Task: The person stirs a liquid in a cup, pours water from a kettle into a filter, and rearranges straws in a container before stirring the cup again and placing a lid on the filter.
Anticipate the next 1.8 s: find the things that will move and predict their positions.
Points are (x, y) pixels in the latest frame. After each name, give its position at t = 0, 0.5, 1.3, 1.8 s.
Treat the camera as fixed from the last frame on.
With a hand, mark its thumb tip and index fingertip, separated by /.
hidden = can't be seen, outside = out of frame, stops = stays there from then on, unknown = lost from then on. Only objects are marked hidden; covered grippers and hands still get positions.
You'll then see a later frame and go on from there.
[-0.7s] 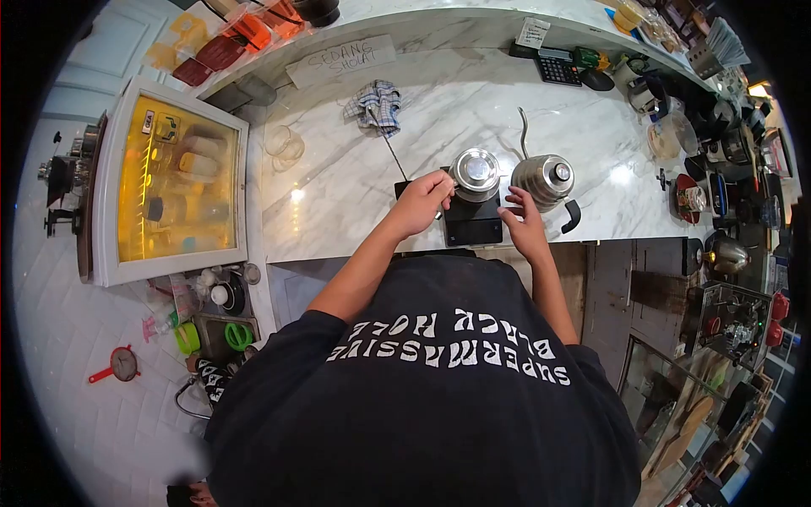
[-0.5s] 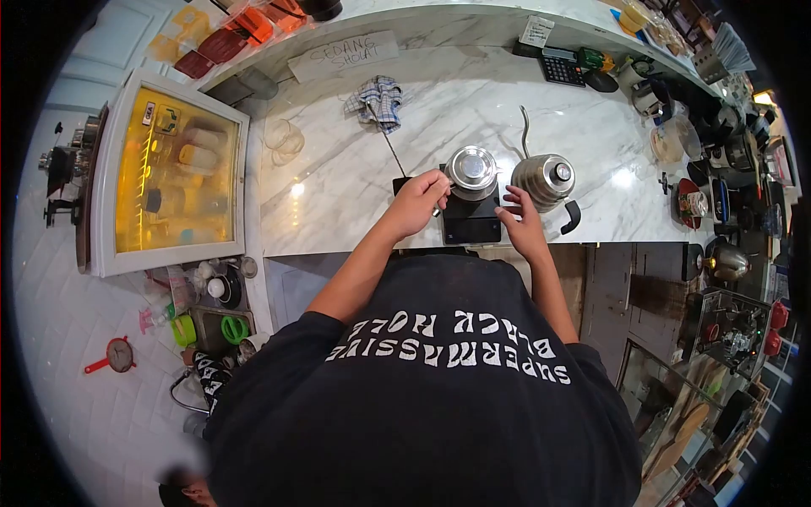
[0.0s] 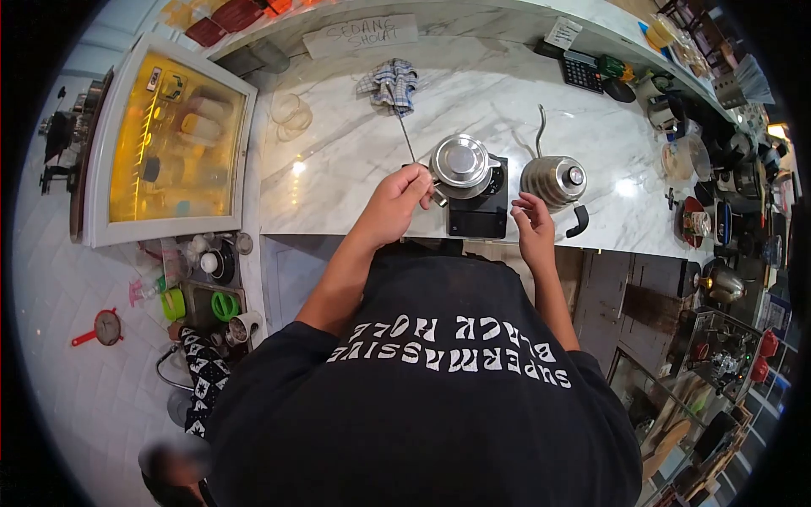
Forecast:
steel coffee drip filter with lid: (460, 164) (409, 158) (420, 176) (418, 182)
left hand: (428, 174)/(431, 192) (378, 171)/(381, 185) (393, 182)/(395, 195) (391, 191)/(393, 202)
right hand: (513, 209)/(518, 193) (474, 214)/(482, 196) (474, 210)/(487, 191) (375, 122)/(394, 115)

